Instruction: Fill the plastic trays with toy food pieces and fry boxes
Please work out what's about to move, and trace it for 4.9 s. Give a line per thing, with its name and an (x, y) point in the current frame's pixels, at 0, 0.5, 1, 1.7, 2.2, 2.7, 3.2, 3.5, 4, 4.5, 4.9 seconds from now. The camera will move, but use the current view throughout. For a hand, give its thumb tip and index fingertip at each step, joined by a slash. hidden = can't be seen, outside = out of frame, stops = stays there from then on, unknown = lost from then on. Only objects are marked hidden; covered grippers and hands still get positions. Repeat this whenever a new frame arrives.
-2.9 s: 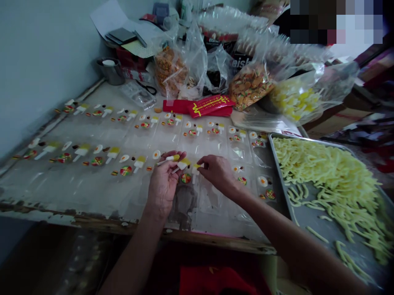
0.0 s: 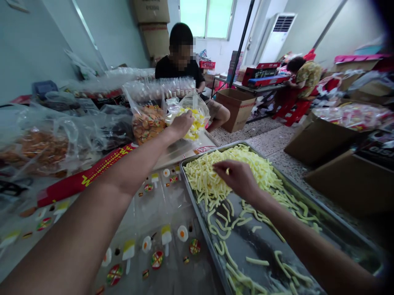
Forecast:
yellow and white toy popsicle: hidden (147, 206) (197, 232) (197, 229) (197, 227) (197, 227) hidden hidden hidden hidden hidden
left hand: (190, 123)/(193, 123) (147, 201)/(147, 200) (200, 256)/(204, 251) (214, 213)/(214, 206) unknown
right hand: (215, 169)/(212, 169) (192, 135)/(193, 135) (193, 136)/(192, 133) (237, 156)/(229, 154) unknown

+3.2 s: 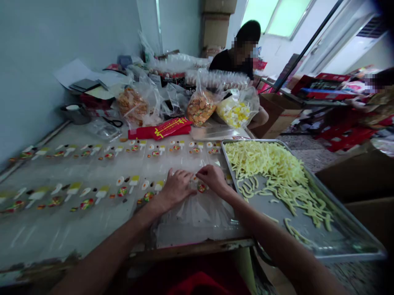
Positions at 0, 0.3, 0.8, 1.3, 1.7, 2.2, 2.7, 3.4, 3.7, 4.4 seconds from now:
stack of red fry boxes with yellow print: (172, 128) (172, 128) (172, 128) (172, 128) (172, 128) (172, 128) (179, 119) (208, 161) (201, 167) (205, 168)
red fry box: hidden hidden hidden hidden hidden hidden hidden hidden (246, 178) (221, 155)
left hand: (196, 191)/(194, 176) (197, 195)/(195, 177) (193, 172)/(192, 170) (198, 179)/(196, 178) (199, 178)/(198, 179) (187, 147)/(186, 147) (181, 127)/(178, 112) (233, 179)/(233, 159) (228, 184)/(229, 164) (230, 164)/(225, 147)
right hand: (197, 174)/(198, 175) (200, 178)/(200, 176) (198, 177)/(200, 176) (204, 177)/(202, 176) (203, 173)/(201, 175) (189, 117)/(189, 120) (182, 115)/(184, 108) (235, 167)/(238, 160) (250, 179)/(253, 171) (239, 186)/(242, 177)

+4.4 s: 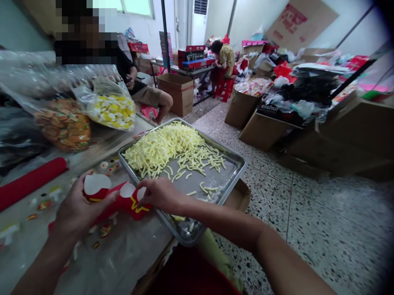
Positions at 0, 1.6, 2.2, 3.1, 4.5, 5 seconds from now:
red fry box: (97, 187) (208, 183) (202, 182) (197, 178) (196, 188) (187, 190)
bunch of yellow toy fries: hidden hidden (219, 151) hidden (196, 185) (186, 187)
left hand: (117, 187)/(99, 173) (208, 191)/(210, 175) (204, 189)/(204, 165) (200, 186)/(199, 162) (203, 199)/(198, 174) (192, 199)/(190, 173)
right hand: (140, 202)/(140, 189) (210, 181)/(205, 184) (220, 149)/(221, 151) unknown

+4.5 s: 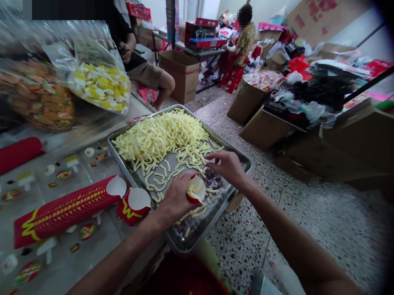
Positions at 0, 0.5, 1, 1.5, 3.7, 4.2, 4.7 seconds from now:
red fry box: (195, 191) (184, 193) (189, 191) (194, 189) hidden hidden hidden
red fry box: (134, 206) (134, 206) (134, 206) (134, 206) (134, 206) (134, 206) (113, 243)
bunch of yellow toy fries: (195, 188) (184, 190) (189, 188) hidden hidden hidden hidden
bunch of yellow toy fries: hidden (199, 171) (207, 167) hidden hidden hidden hidden
left hand: (201, 204)/(199, 175) (189, 204)/(190, 174) (192, 204)/(190, 176) (197, 196)/(196, 175) unknown
right hand: (205, 167)/(201, 163) (201, 164)/(198, 163) (216, 169)/(211, 168) unknown

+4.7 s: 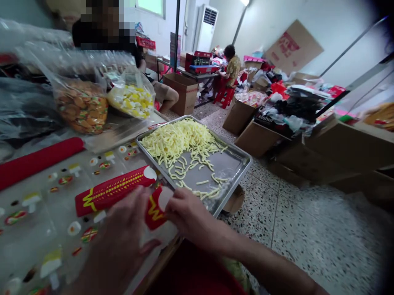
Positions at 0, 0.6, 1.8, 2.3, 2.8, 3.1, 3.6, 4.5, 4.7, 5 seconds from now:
red fry box: (159, 207) (175, 179) (175, 183) (186, 178) (196, 165) (187, 165) (166, 174) (178, 145) (170, 151) (158, 161)
bunch of yellow toy fries: hidden (218, 180) (217, 181) (200, 181) (193, 173) (188, 167) (168, 176) hidden hidden hidden
bunch of yellow toy fries: hidden hidden hidden hidden (200, 193) (200, 193) (202, 197) (182, 143) (172, 150) (157, 160)
left hand: (153, 225)/(152, 201) (190, 188)/(177, 160) (186, 191)/(177, 166) (187, 185)/(185, 168) (206, 176)/(199, 156) (199, 178)/(189, 155) (183, 185)/(169, 162) (192, 153)/(179, 136) unknown
right hand: (166, 211)/(167, 215) (225, 177)/(225, 180) (219, 183)/(217, 185) (207, 181)/(206, 184) unknown

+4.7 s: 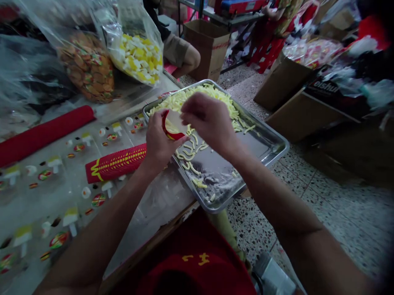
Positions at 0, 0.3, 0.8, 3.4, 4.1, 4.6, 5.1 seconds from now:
stack of red fry boxes with yellow print: (120, 162) (120, 162) (120, 162) (120, 162) (109, 166) (102, 164) (102, 164)
red fry box: (175, 127) (159, 137) (160, 153) outside hidden hidden hidden
red fry box: hidden hidden hidden hidden (148, 155) (172, 147) (174, 144)
bunch of yellow toy fries: (174, 126) (157, 137) (157, 153) hidden hidden hidden hidden
right hand: (187, 121)/(184, 118) (187, 165)/(191, 157) (194, 167)/(191, 165) unknown

